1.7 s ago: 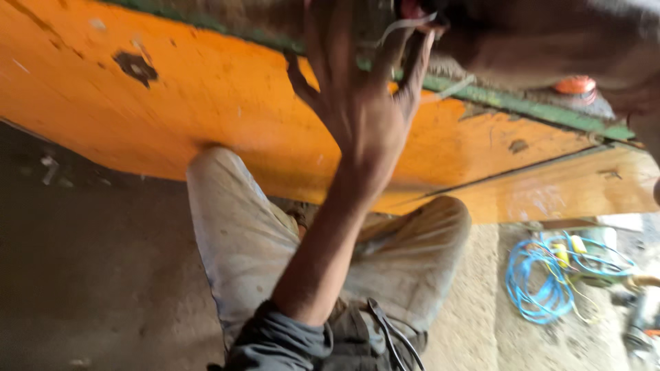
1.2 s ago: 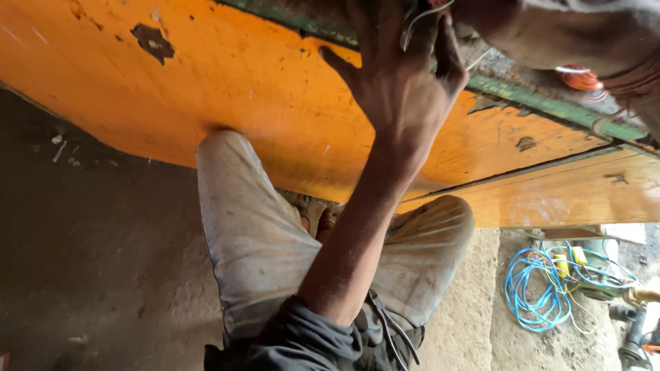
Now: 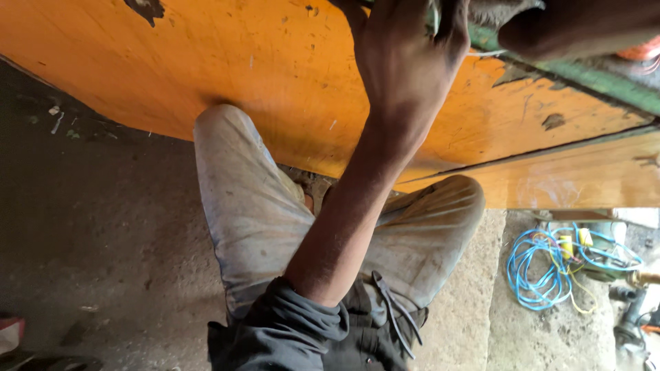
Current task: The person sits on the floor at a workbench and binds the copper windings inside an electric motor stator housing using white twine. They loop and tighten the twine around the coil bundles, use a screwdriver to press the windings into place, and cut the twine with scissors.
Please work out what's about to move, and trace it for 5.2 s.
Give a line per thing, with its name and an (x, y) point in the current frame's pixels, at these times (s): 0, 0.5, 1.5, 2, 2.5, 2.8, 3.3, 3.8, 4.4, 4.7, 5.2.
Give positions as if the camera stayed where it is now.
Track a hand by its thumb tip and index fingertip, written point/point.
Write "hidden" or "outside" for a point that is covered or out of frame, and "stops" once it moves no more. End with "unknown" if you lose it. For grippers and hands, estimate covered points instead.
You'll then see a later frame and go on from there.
white twine strand: (487, 54) (495, 50) (501, 40) (497, 37) (494, 33) (492, 31) (521, 25) (532, 15) outside (491, 4) (506, 32)
left hand: outside/(443, 1) outside outside unknown
right hand: (512, 7)/(511, 27) (517, 5)/(522, 24) outside/(515, 18) unknown

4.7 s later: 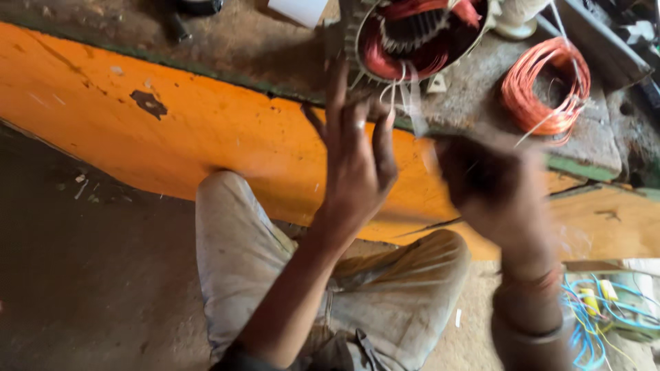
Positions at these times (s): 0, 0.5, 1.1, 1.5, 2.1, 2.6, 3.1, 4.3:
finned motor stator with copper windings: (415, 26) (421, 5) (421, 5) outside (413, 0) (400, 1) (414, 4) (414, 4)
white twine strand: (410, 103) (416, 126) (397, 129) (409, 114) (389, 101) (381, 116) (408, 122) (390, 122)
left hand: (387, 114)/(380, 107) (393, 123)/(389, 115) (406, 89)/(402, 60) (361, 82)/(377, 67) (367, 98)/(367, 92) (356, 77)/(364, 84) (417, 150)/(417, 138) (355, 91)/(388, 84)
right hand: (438, 152)/(433, 144) (453, 186)/(475, 162) (387, 146)/(394, 146) (451, 208)/(439, 218) (387, 120)/(392, 111) (378, 144)/(385, 132) (394, 141)/(400, 134) (381, 148)/(393, 133)

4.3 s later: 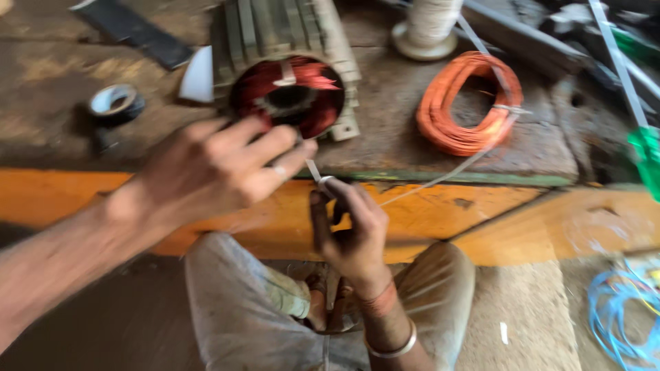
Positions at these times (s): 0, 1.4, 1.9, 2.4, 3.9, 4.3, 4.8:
white twine strand: (315, 172) (313, 170) (312, 167) (337, 213) (328, 198) (307, 195) (293, 205)
left hand: (268, 154)/(297, 140) (284, 186)/(298, 183) (259, 165)/(268, 171) (302, 167)/(332, 151) (282, 184)/(270, 186) (275, 189)/(254, 189) (263, 187)/(268, 186)
right hand: (318, 197)/(323, 180) (324, 186)/(329, 185) (328, 177)/(334, 191) (348, 254)/(349, 243) (341, 159)/(338, 142) (317, 176)/(295, 147) (346, 158)/(342, 155)

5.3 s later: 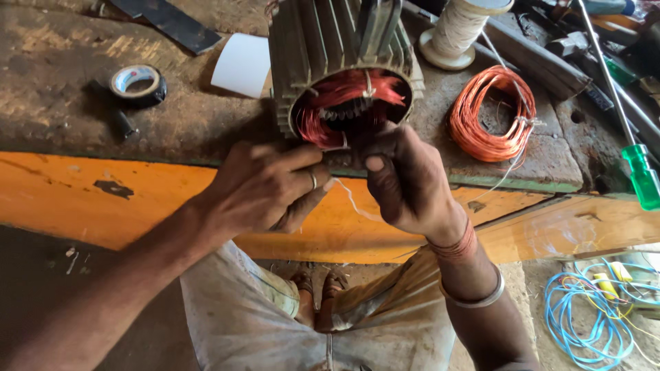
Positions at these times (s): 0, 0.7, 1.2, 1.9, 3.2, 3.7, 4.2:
finned motor stator with copper windings: (345, 72) (342, 96) (342, 96) (342, 96) (342, 96) (342, 96) hidden
white twine strand: (351, 198) (353, 208) (364, 219) (366, 215) (362, 232) (496, 259) (584, 204)
dark metal scissors: outside outside outside outside (375, 198) outside outside
left hand: (325, 187)/(316, 186) (354, 155)/(329, 157) (348, 168)/(313, 164) (341, 162)/(333, 148) (339, 188)/(333, 185) outside (558, 173)/(599, 159)
right hand: (375, 152)/(370, 153) (375, 220)/(376, 216) outside/(422, 357) outside (426, 224)/(417, 218) outside outside

